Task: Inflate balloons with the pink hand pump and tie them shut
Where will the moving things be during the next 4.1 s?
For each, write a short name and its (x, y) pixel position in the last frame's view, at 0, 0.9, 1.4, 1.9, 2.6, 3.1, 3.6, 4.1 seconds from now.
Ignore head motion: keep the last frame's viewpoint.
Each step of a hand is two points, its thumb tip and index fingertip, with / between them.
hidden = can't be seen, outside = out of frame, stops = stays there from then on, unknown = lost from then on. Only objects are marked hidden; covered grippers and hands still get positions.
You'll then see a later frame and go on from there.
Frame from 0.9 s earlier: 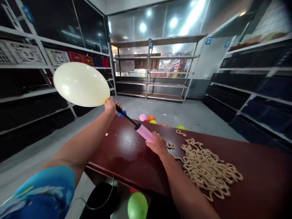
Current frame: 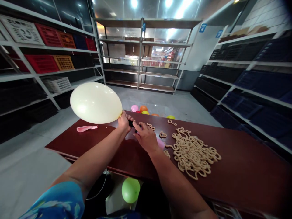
pale yellow balloon: (96, 103) (133, 105) (151, 106) (154, 104) (135, 103) (132, 104) stops
pink hand pump: (157, 141) (170, 143) stops
short beige string: (169, 146) (169, 146) (169, 146) (169, 146) (163, 150) (142, 129) (141, 128) (140, 127)
right hand: (135, 134)/(134, 122) (132, 129)/(136, 120) (136, 122)/(134, 123) (135, 120)/(134, 121) (160, 142)/(160, 144) (139, 121)/(140, 124) stops

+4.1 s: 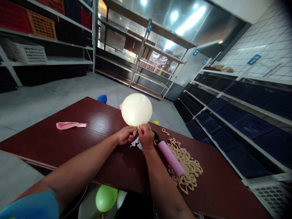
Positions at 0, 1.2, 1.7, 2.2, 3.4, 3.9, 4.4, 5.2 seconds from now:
pale yellow balloon: (137, 109) (137, 106) (159, 116) hidden (138, 107) (133, 104) (137, 106) (128, 111)
short beige string: (136, 131) (123, 123) (132, 124) (130, 124) (134, 128) (135, 129) (133, 131) (139, 131)
left hand: (138, 127)/(137, 131) (133, 122)/(128, 125) (135, 126)/(130, 128) unknown
right hand: (141, 127)/(140, 129) (142, 118)/(138, 123) unknown

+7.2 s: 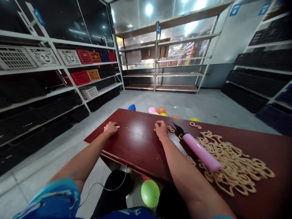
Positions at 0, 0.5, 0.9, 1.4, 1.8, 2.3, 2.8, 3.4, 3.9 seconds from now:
pink hand pump: (197, 148) (197, 148) (197, 148) (197, 148) (197, 148) (191, 142) (167, 141) (162, 137) (156, 129)
pink balloon: (111, 127) (143, 126) (149, 125) (143, 118) (142, 118) (138, 118) (136, 118) (137, 118) (133, 117)
left hand: (119, 126)/(118, 125) (146, 126)/(145, 127) (145, 118)/(149, 129) (149, 119)/(152, 117) (148, 121)/(149, 116) (146, 118)/(146, 115) (144, 117)/(145, 115) (146, 117)/(146, 115) (140, 114)/(142, 114)
right hand: (156, 124)/(157, 123) (146, 131)/(145, 121) (150, 124)/(151, 124) (151, 125)/(149, 126) (151, 125)/(151, 121) (193, 152)/(200, 146) (172, 151)/(174, 140) (167, 147)/(169, 136) (160, 140)/(164, 128)

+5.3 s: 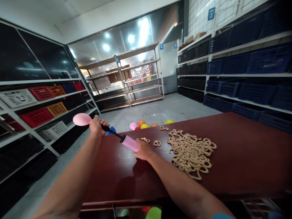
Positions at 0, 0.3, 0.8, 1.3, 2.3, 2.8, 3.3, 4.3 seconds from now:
pink balloon: (82, 119) (99, 121) (69, 105) (95, 114) (86, 109) (79, 105) (78, 109) (59, 103)
left hand: (99, 115)/(98, 122) (113, 118)/(113, 125) (91, 105)/(88, 111) (113, 114)/(111, 121) (108, 112)/(106, 117) (103, 108)/(101, 115) (103, 111)/(101, 117) (94, 107)/(90, 113)

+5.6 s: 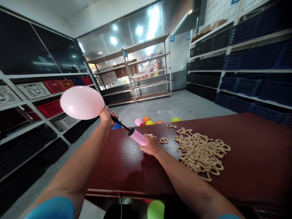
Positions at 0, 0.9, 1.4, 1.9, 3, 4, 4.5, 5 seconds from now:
pink balloon: (82, 103) (76, 104) (81, 101) (86, 101) (94, 114) (89, 114) (79, 112) (78, 113)
left hand: (110, 107)/(108, 113) (107, 107)/(105, 112) (110, 106)/(109, 112) (114, 108)/(112, 114) (122, 116)/(120, 121) (114, 115)/(114, 121) (108, 112)/(108, 118) (108, 113)/(106, 118)

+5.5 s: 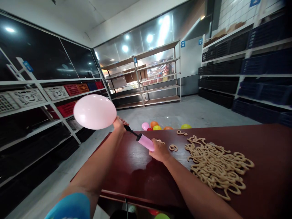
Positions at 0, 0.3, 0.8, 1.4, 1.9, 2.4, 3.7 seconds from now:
pink balloon: (95, 112) (100, 119) (75, 109) (95, 114) (92, 114) hidden (83, 114)
left hand: (121, 116)/(120, 120) (128, 121)/(126, 125) (106, 112)/(104, 116) (120, 118)/(119, 122) (118, 117)/(117, 121) unknown

